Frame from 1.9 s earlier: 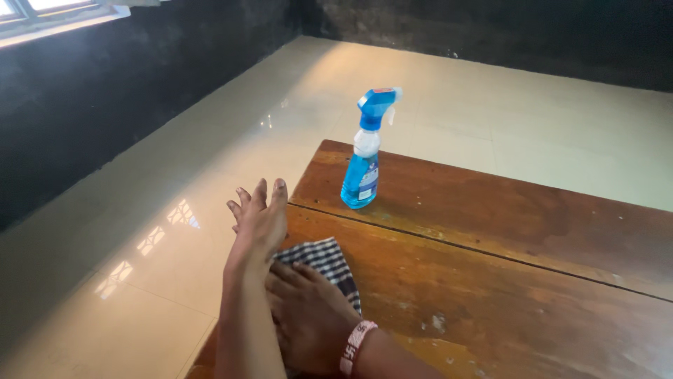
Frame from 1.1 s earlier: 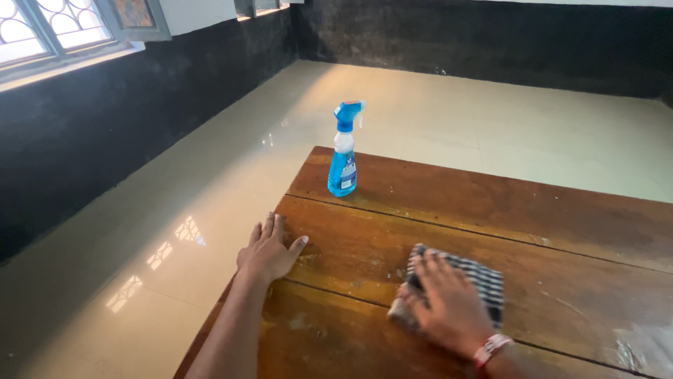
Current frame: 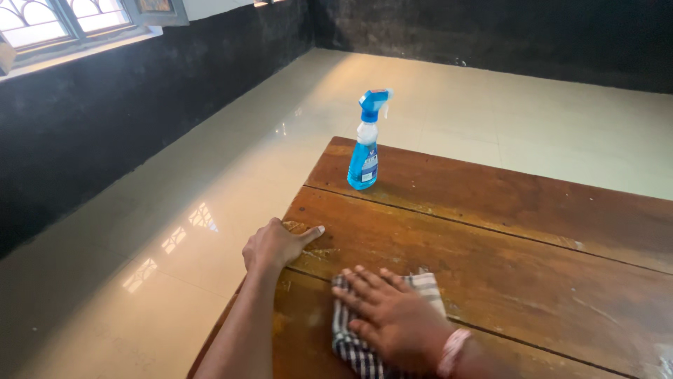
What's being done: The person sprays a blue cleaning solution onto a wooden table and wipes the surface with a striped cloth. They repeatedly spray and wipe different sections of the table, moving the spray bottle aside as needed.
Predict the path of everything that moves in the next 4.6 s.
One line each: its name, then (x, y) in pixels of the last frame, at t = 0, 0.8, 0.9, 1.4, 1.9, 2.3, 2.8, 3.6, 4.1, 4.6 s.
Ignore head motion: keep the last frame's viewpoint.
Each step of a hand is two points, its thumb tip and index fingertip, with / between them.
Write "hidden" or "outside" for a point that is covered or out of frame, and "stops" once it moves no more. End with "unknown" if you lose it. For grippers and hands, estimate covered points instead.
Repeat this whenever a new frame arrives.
black and white checked cloth: (386, 319) (328, 312) (327, 328) (587, 340) outside outside outside (489, 287) (461, 244) (617, 303)
left hand: (323, 232)/(279, 239) (324, 225)/(289, 244) (323, 226)/(287, 241) (315, 237)/(280, 218) (337, 253)/(306, 223) (340, 255)/(311, 226) (409, 260)/(373, 230) (396, 204)/(393, 216) (400, 206)/(399, 217) (408, 213)/(400, 229)
right hand: (353, 318)/(342, 282) (287, 323)/(292, 271) (291, 360)/(275, 310) (528, 315)/(533, 273) outside/(377, 375) (628, 340)/(630, 315) outside/(437, 355) (446, 279)/(461, 244) (433, 238)/(432, 206) (570, 268)/(591, 246)

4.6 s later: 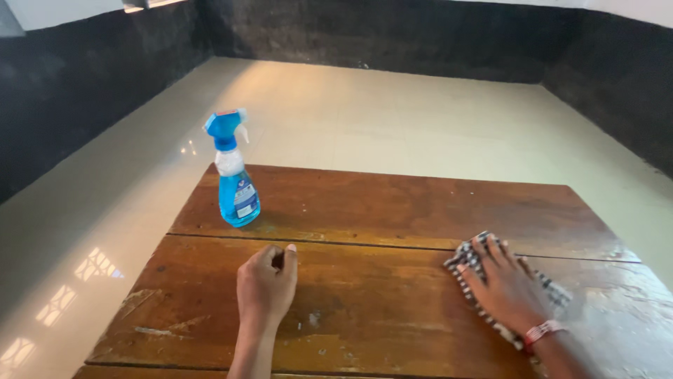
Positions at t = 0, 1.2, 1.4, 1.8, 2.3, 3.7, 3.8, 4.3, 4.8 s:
black and white checked cloth: (505, 292) (466, 273) (378, 313) (538, 252) (372, 266) (440, 212) (453, 208) (333, 233) (444, 198)
left hand: (288, 246)/(284, 266) (310, 231)/(303, 261) (308, 230)/(301, 259) (312, 231)/(305, 260) (314, 229)/(308, 256) (322, 230)/(314, 255) (320, 229)/(314, 255) (314, 231)/(315, 250) (310, 235)/(307, 260)
right hand: (462, 265)/(477, 237) (429, 266)/(442, 241) (357, 319)/(350, 293) (499, 233)/(513, 213) (345, 272)/(347, 237) (400, 199)/(420, 181) (407, 189)/(434, 172) (304, 252)/(291, 216) (407, 188)/(419, 173)

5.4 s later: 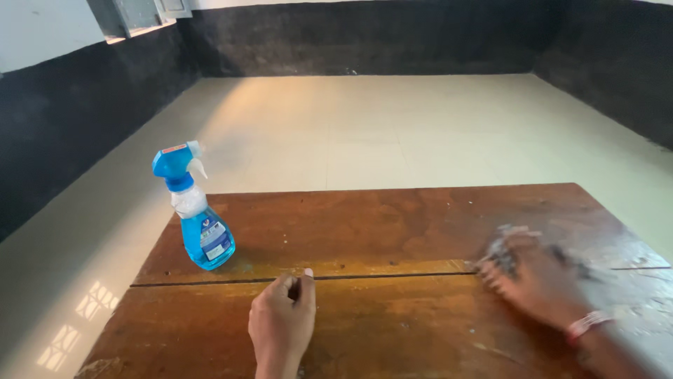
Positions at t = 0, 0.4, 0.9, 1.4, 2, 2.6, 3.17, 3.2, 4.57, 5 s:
black and white checked cloth: (531, 272) (454, 359) (648, 329) outside outside outside outside outside (630, 294) (490, 329)
left hand: (305, 271)/(299, 300) (302, 273)/(294, 297) (320, 280)/(308, 292) (367, 327)/(335, 288) (363, 327)/(325, 290) (366, 329)/(328, 293) (363, 330)/(323, 294) (363, 331)/(323, 294) (363, 300)/(334, 281) (379, 291)/(371, 317)
right hand: (483, 268)/(502, 232) outside/(400, 333) (571, 305)/(598, 276) outside outside outside outside outside (566, 268)/(593, 255) (457, 336)/(445, 302)

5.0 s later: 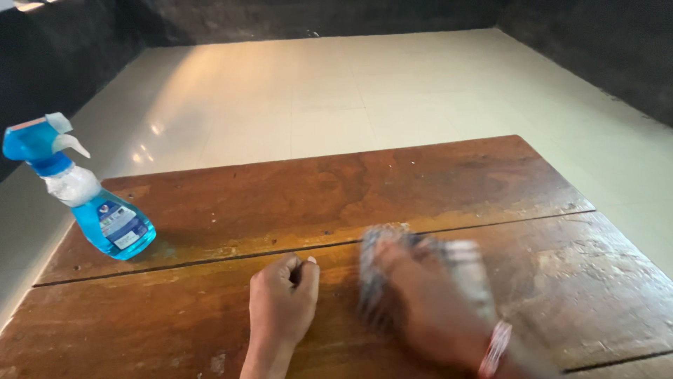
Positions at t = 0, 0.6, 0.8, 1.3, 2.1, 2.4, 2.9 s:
black and white checked cloth: (424, 284) (532, 221) (471, 238) (399, 313) (458, 232) (408, 256) (417, 256)
left hand: (310, 260)/(304, 287) (313, 256)/(299, 291) (314, 256)/(300, 289) (280, 246)/(275, 284) stops
right hand: (391, 295)/(382, 263) (475, 213)/(496, 196) (420, 250)/(431, 217) (381, 290)/(405, 256) (400, 247)/(401, 208) (384, 283)/(362, 257) (394, 277)/(371, 242)

